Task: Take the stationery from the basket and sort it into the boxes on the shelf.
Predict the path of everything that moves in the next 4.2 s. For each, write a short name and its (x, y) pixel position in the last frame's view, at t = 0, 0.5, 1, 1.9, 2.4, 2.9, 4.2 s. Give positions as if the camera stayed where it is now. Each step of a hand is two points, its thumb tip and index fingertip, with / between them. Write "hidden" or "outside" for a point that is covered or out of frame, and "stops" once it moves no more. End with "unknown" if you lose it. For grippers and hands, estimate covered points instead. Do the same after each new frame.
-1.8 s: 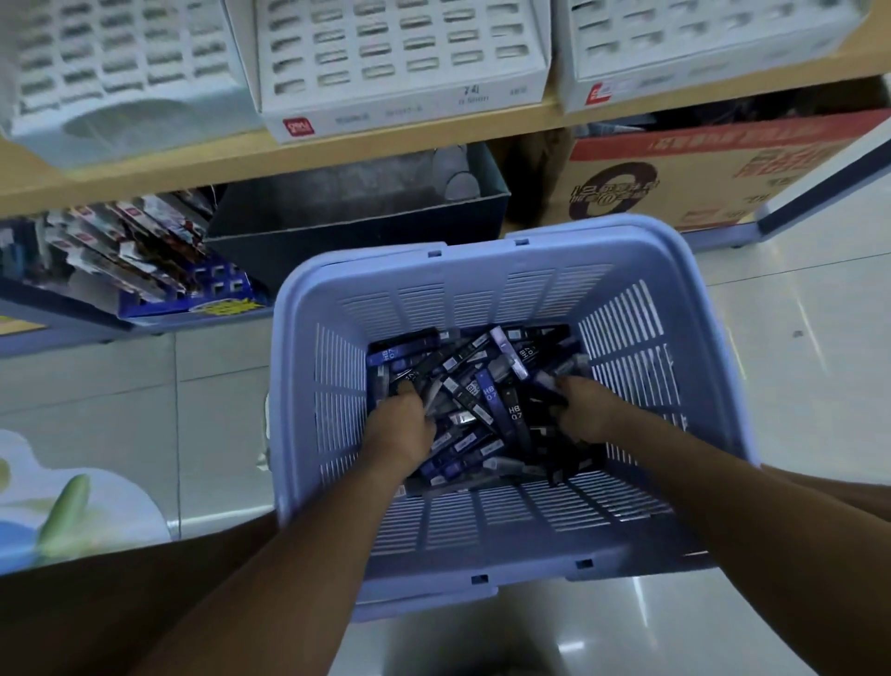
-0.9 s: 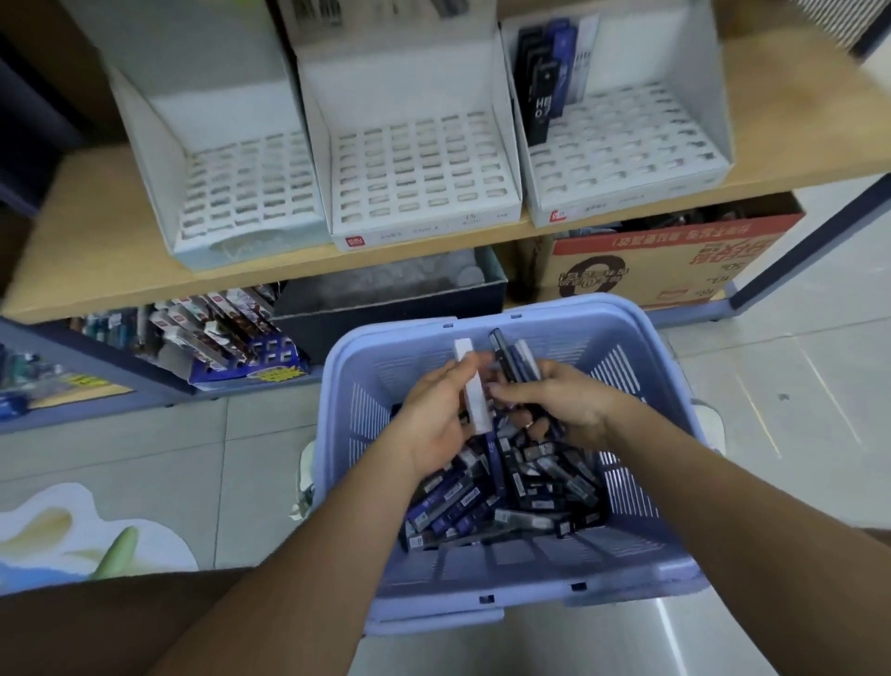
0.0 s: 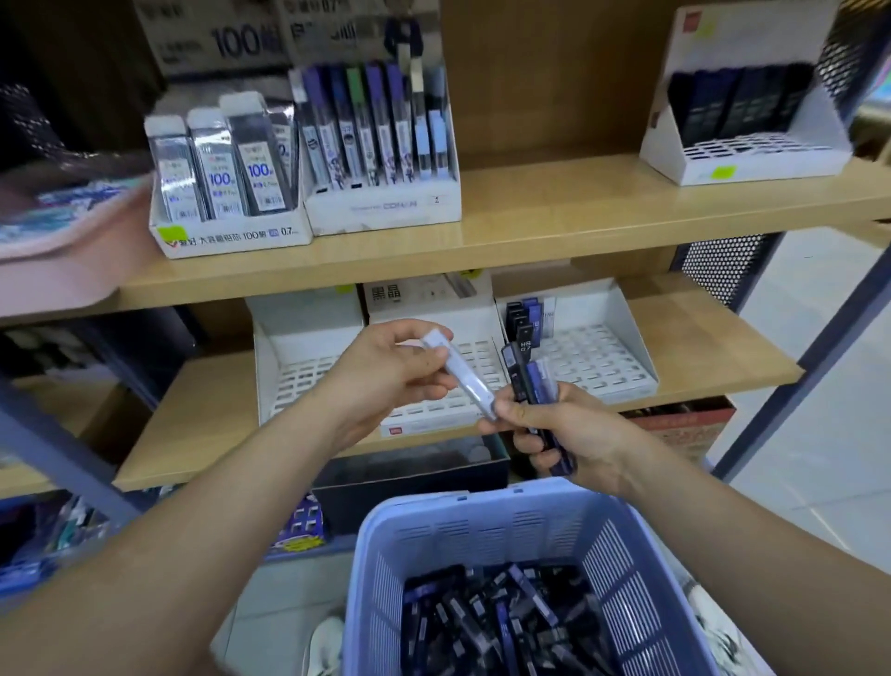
white pencil lead case: (461, 374) (452, 374) (492, 362) (558, 322) stops
black pencil lead case: (522, 390) (508, 389) (552, 404) (623, 360) (607, 376) (580, 386) (532, 350)
blue pencil lead case: (544, 411) (532, 408) (564, 397) (635, 358) (625, 394) (618, 409) (597, 385)
white pencil lead case: (548, 383) (533, 379) (571, 384) (645, 353) (640, 373) (619, 374) (613, 382)
left hand: (446, 353)/(455, 344) (444, 345)/(436, 356) (459, 335)/(466, 339) (557, 297)/(549, 309) (550, 300)/(551, 299) (577, 360)/(583, 341) (536, 339)/(532, 330)
right hand: (492, 410)/(495, 407) (488, 395)/(473, 407) (529, 373)/(519, 397) (617, 347)/(607, 349) (609, 358)/(586, 364) (589, 369)/(559, 385) (593, 354)/(579, 352)

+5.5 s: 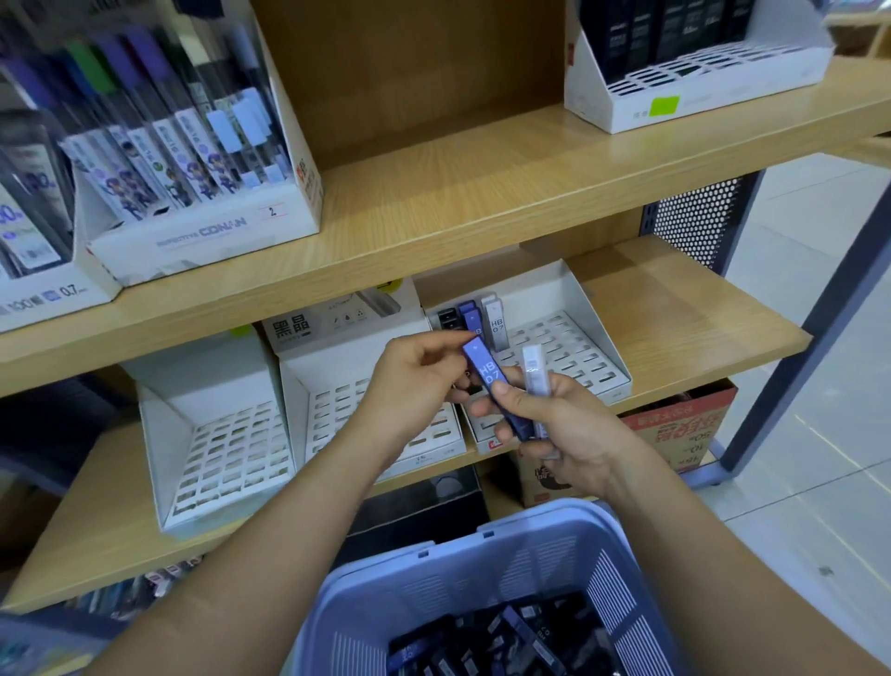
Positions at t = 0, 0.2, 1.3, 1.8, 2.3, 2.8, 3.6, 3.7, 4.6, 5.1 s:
blue pencil lead case: (498, 389) (497, 400) (481, 342) stops
white pencil lead case: (537, 386) (531, 389) (565, 376) (551, 406) (519, 384) (494, 330) (504, 339) stops
left hand: (457, 356)/(481, 337) (458, 367)/(473, 347) (477, 316)/(485, 309) (479, 314)/(488, 314) (489, 337)/(486, 330) (484, 303)/(482, 294) (504, 306)/(508, 303) (498, 300)/(500, 304) (456, 361)/(463, 327) outside/(439, 661)
right hand: (488, 389)/(475, 383) (480, 399)/(472, 402) (553, 371)/(537, 374) (546, 366)/(520, 379) (523, 353)/(492, 372) (566, 365)/(553, 358) (533, 407)/(546, 371) (529, 407)/(545, 373) (554, 412)/(547, 385) (569, 667)/(563, 652)

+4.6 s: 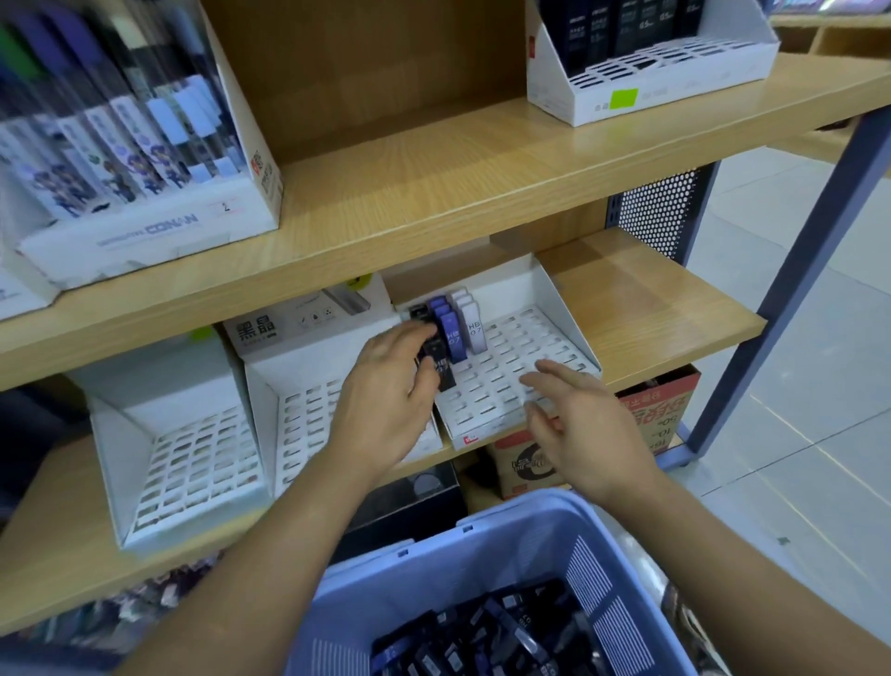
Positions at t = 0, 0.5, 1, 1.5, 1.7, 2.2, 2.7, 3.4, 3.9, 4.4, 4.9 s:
black HB 0.5 pencil lead case: hidden hidden hidden hidden hidden hidden outside (391, 625) (234, 505) (281, 477) (357, 560)
blue pencil lead case: hidden hidden hidden hidden hidden hidden outside outside (384, 546) (373, 427) (382, 461)
white pencil lead case: hidden hidden hidden hidden hidden hidden hidden outside (416, 598) (409, 451) (416, 511)
white pencil lead case: hidden hidden hidden hidden hidden hidden hidden hidden (430, 528) (416, 410) (420, 457)
black pencil lead case: hidden hidden hidden hidden hidden hidden hidden hidden (442, 589) (427, 419) (431, 465)
left hand: (428, 356)/(434, 321) outside/(422, 657) outside/(416, 671) outside outside outside/(437, 674) (426, 619)/(434, 638) (365, 540)/(413, 553) (229, 415)/(266, 439) (256, 463)/(256, 444) (375, 548)/(375, 458)
right hand: (528, 403)/(520, 376) (549, 652)/(543, 637) outside/(503, 612) outside/(492, 654) outside/(514, 620) outside (459, 658)/outside outside (332, 574)/(342, 557) (329, 474)/(346, 438) (341, 478)/(359, 470)

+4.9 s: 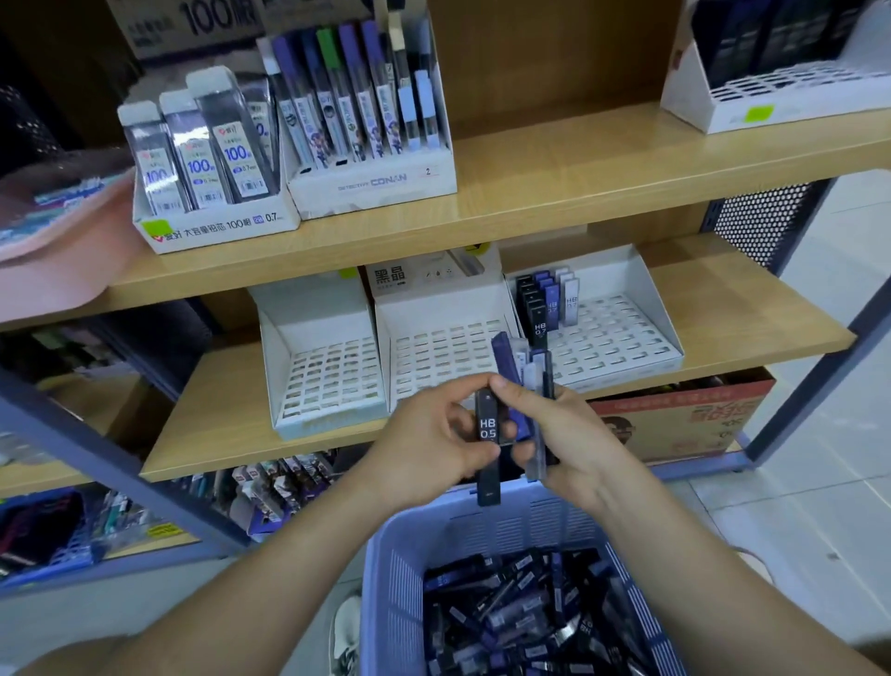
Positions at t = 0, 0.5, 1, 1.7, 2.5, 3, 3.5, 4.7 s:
black HB 0.5 pencil lead case: (487, 446) (417, 360) (451, 328) (485, 318) (490, 311) stops
blue pencil lead case: (510, 382) (485, 394) (509, 385) (532, 386) (531, 385) (533, 386) (539, 380) (498, 364)
white pencil lead case: (532, 422) (490, 385) (525, 387) (549, 403) (549, 402) (550, 405) (557, 403) (558, 363)
white pencil lead case: (540, 383) hidden hidden hidden hidden hidden hidden (569, 351)
black pencil lead case: (548, 390) hidden hidden (560, 380) (560, 376) (562, 376) (572, 377) (580, 346)
blue pencil lead case: hidden (497, 384) (536, 381) (564, 376) (564, 373) (566, 372) (577, 371) (587, 342)
left hand: (498, 443)/(510, 376) (412, 343)/(407, 334) (439, 316)/(448, 313) (479, 310)/(484, 298) (481, 294)/(489, 283) (490, 293)/(492, 289) (495, 387)/(493, 364) (504, 382)/(512, 361)
right hand: (481, 387)/(486, 388) (487, 410)/(496, 396) (505, 401)/(506, 394) (526, 375)/(522, 382) (523, 383)/(522, 378) (526, 379)/(523, 374) (531, 373)/(529, 377) (525, 354)/(533, 346)

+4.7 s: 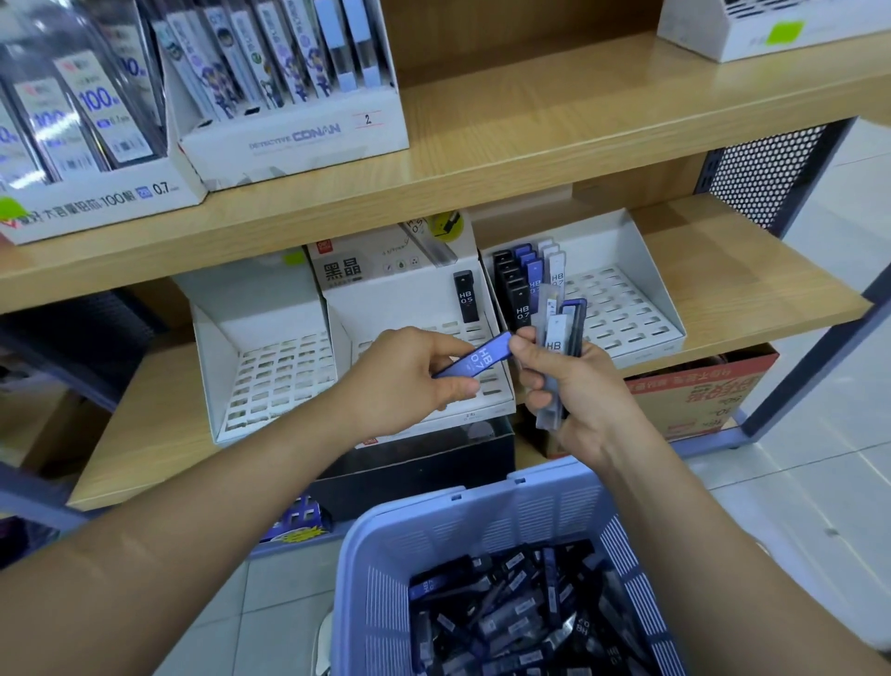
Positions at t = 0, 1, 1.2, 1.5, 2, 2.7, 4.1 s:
blue pencil lead case: (475, 360) (536, 262) (542, 278) (538, 293) (543, 296) (554, 294) (554, 294)
white pencil lead case: (544, 355) (603, 375) (617, 374) (622, 371) (616, 365) (539, 340) (568, 286)
white pencil lead case: (557, 342) (618, 341) (636, 335) (640, 336) (627, 349) (605, 373) (637, 364)
black pencil lead case: (569, 334) (628, 359) (646, 358) (650, 355) (642, 355) (610, 331) (658, 355)
blue pencil lead case: (578, 330) (641, 348) (658, 345) (663, 341) (655, 340) (617, 322) (686, 334)
left hand: (481, 382)/(491, 356) (542, 242)/(551, 231) (548, 262)/(549, 242) (547, 277)/(542, 256) (541, 263)/(544, 266) (506, 311)/(497, 323) (570, 263)/(567, 253)
right hand: (506, 347)/(514, 337) (592, 334)/(586, 339) (609, 331)/(602, 333) (613, 327)/(606, 328) (606, 328)/(597, 323) (556, 348)/(551, 337) (651, 308)/(629, 308)

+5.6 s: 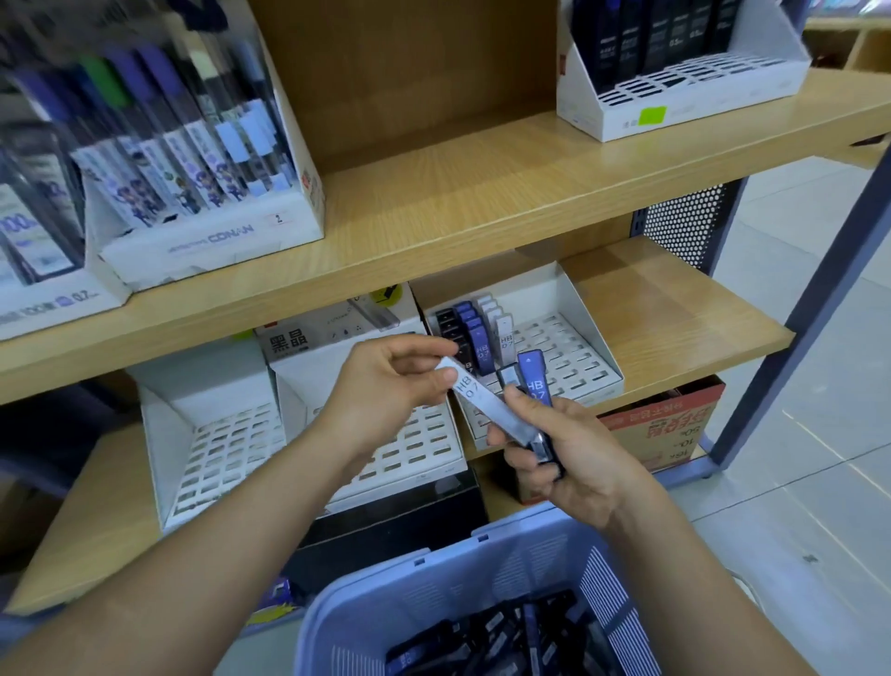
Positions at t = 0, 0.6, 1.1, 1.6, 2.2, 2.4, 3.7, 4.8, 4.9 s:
white pencil lead case: (487, 401) (466, 405) (507, 342) stops
black pencil lead case: (529, 415) (524, 407) (588, 407) (583, 406) (547, 395) (529, 410) (451, 349) (470, 375) (471, 377)
blue pencil lead case: (536, 385) (536, 394) (613, 387) (609, 387) (576, 375) (541, 375) (553, 383) (539, 409) (538, 408)
left hand: (456, 374)/(460, 351) (441, 399)/(446, 375) (498, 318)/(503, 302) (512, 321)/(513, 313) (510, 347)/(528, 310) (501, 376)/(504, 352) (430, 323)/(448, 308) (469, 362)/(471, 338) (468, 365)/(471, 346)
right hand: (502, 391)/(483, 412) (499, 390)/(491, 412) (584, 377)/(569, 373) (583, 376)/(564, 372) (543, 371)/(528, 385) (524, 376)/(492, 403) (546, 389)/(530, 380) (536, 393)/(517, 388) (534, 394)/(516, 386)

